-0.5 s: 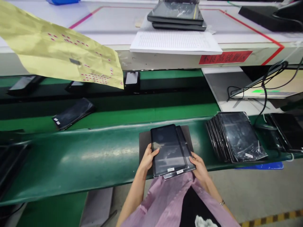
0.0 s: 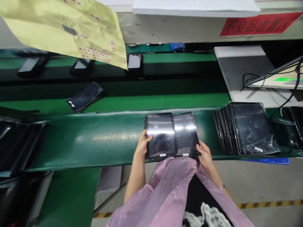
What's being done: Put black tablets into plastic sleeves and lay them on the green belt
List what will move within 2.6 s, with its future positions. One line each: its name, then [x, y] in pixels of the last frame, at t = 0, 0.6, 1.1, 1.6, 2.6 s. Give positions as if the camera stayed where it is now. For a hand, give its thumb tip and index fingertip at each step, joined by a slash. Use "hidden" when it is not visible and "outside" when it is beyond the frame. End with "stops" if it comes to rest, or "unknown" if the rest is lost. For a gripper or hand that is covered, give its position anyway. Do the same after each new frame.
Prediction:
black tablet with white label: [160, 135] [159, 137] [157, 137] [152, 137] hidden
black tablet with white label: [186, 134] [185, 135] [185, 133] [164, 135] [163, 134]
left hand: [154, 136]/[151, 129] [150, 137]/[143, 133] [152, 138]/[145, 135] [149, 137]/[153, 136] unknown
right hand: [195, 145]/[194, 139] [193, 140]/[197, 138] [192, 135]/[194, 133] [173, 137]/[175, 129] [172, 135]/[174, 128]

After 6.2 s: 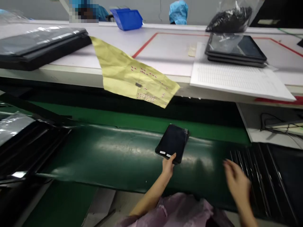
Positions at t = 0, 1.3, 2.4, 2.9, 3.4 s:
pair of film-covered black tablets: [173, 143] [217, 174] outside hidden hidden
left hand: [176, 152]/[174, 151] [203, 167]/[193, 165] outside unknown
right hand: [227, 166]/[224, 161] [216, 169]/[214, 167] outside unknown

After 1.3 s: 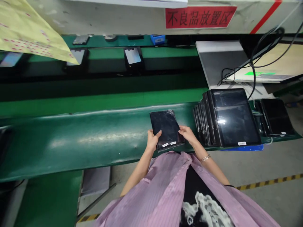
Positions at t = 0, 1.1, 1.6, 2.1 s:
pair of film-covered black tablets: [166, 129] [209, 131] [226, 130] [179, 141]
left hand: [162, 129]/[155, 130] [163, 157]/[165, 127] [168, 187]/[191, 174] [153, 135]/[153, 129]
right hand: [176, 128]/[176, 127] [233, 137]/[235, 119] unknown

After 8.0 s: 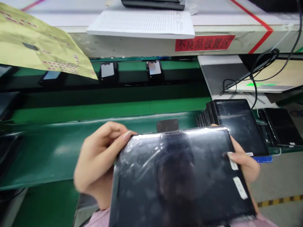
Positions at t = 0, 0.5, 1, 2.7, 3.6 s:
pair of film-covered black tablets: [180, 178] [169, 135] [171, 138] [169, 144] [169, 143]
left hand: [128, 131]/[123, 133] [158, 134]/[156, 131] [164, 136]/[161, 131] [161, 147]/[160, 149] [161, 146]/[160, 150]
right hand: [222, 152]/[210, 127] [186, 149]/[190, 140] [180, 141]/[181, 139] [180, 150]/[177, 144] [179, 148]/[179, 144]

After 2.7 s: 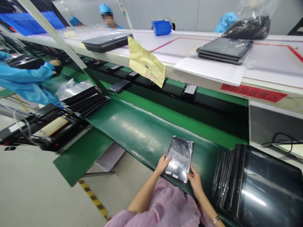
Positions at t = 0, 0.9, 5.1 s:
pair of film-covered black tablets: [179, 159] [179, 158] [124, 128]
pair of film-covered black tablets: [119, 86] [119, 86] [146, 133]
left hand: [171, 156]/[169, 158] [172, 156]/[169, 159] [158, 143]/[161, 137]
right hand: [186, 172]/[187, 164] [186, 170]/[188, 166] [163, 135]/[163, 136]

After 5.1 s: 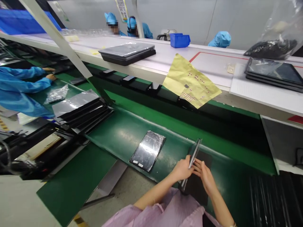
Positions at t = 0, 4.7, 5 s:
pair of film-covered black tablets: [191, 164] [213, 200] [215, 205]
right hand: [201, 161]/[194, 158] outside/[288, 187] [288, 193]/[260, 169]

